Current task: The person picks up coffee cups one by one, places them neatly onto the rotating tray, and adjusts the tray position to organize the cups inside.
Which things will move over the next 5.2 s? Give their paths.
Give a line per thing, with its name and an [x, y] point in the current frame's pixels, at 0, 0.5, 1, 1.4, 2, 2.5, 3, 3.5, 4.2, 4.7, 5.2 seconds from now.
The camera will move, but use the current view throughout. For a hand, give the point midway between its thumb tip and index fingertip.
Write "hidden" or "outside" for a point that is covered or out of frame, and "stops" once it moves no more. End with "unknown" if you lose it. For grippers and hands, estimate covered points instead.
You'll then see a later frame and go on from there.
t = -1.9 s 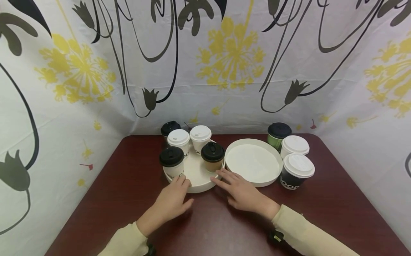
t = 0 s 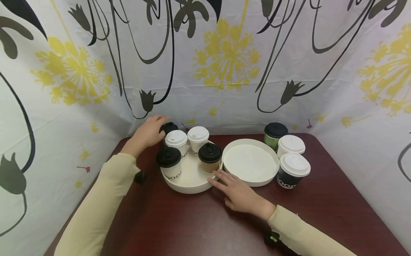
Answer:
green coffee cup with black lid: [168, 131] [168, 131] [169, 131] [169, 132] [170, 132] [169, 132] [170, 132] [169, 132] [166, 133] [161, 138] [157, 140]
left hand: [171, 124] [170, 126] [170, 128] [173, 130] [177, 132] [177, 131] [177, 131] [177, 131] [172, 131] [168, 132] [164, 133]

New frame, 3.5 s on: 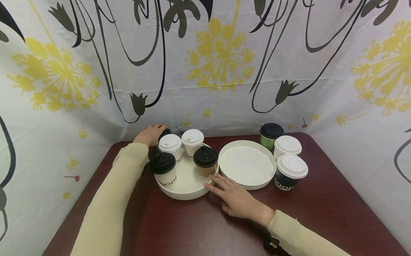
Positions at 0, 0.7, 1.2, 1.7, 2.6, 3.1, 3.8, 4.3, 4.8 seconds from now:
green coffee cup with black lid: [162, 135] [159, 137] [154, 142] [150, 145] [143, 151] [138, 144] [141, 135] [158, 138] [170, 145]
left hand: [170, 134] [165, 135] [161, 135] [157, 136] [151, 141] [145, 134] [151, 124] [167, 127] [181, 137]

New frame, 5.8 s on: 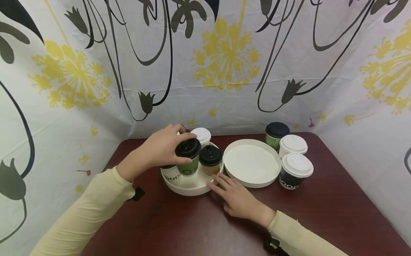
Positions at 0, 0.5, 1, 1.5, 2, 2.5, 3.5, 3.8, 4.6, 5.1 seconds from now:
green coffee cup with black lid: [187, 156] [190, 163] [190, 169] [191, 171] [192, 172] [191, 173] [191, 174] [190, 173] stops
left hand: [198, 149] [200, 157] [200, 162] [200, 165] [200, 167] [199, 169] [199, 169] [199, 169] [193, 163] [212, 200]

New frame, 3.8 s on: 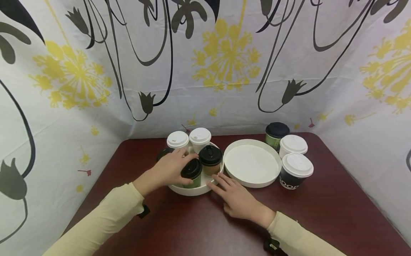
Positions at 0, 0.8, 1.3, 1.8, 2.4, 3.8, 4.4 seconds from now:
left hand: [199, 169] [194, 163] [213, 200] [216, 204] [217, 206] [230, 187] [234, 184]

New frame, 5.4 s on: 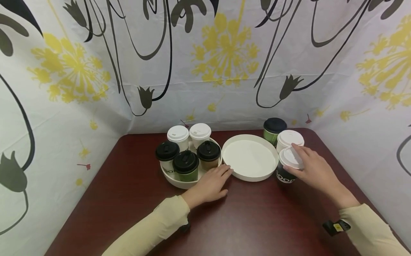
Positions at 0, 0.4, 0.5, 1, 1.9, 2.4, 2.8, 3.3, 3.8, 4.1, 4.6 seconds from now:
black coffee cup with white lid: [290, 166] [290, 166] [290, 167] [292, 164] [286, 157] [275, 154] [269, 154] [262, 157] [258, 159] stops
right hand: [292, 156] [292, 156] [293, 156] [294, 153] [290, 145] [278, 143] [271, 144] [264, 146] [259, 150] [258, 151] [257, 153]

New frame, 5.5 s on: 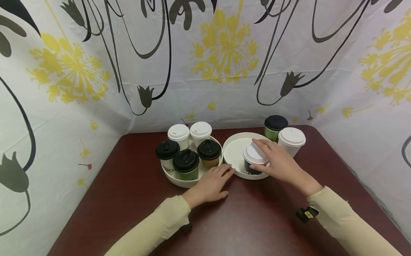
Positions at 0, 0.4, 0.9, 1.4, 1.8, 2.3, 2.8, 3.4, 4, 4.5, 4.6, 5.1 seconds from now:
black coffee cup with white lid: [255, 159] [256, 159] [256, 159] [256, 159] [253, 159] [247, 158] [247, 158] [244, 156] [240, 154] [237, 152] [236, 151] [233, 149]
right hand: [256, 153] [269, 148] [279, 163] [282, 168] [280, 172] [275, 177] [279, 173] [278, 175] [273, 178] [268, 179] [267, 180] [261, 182]

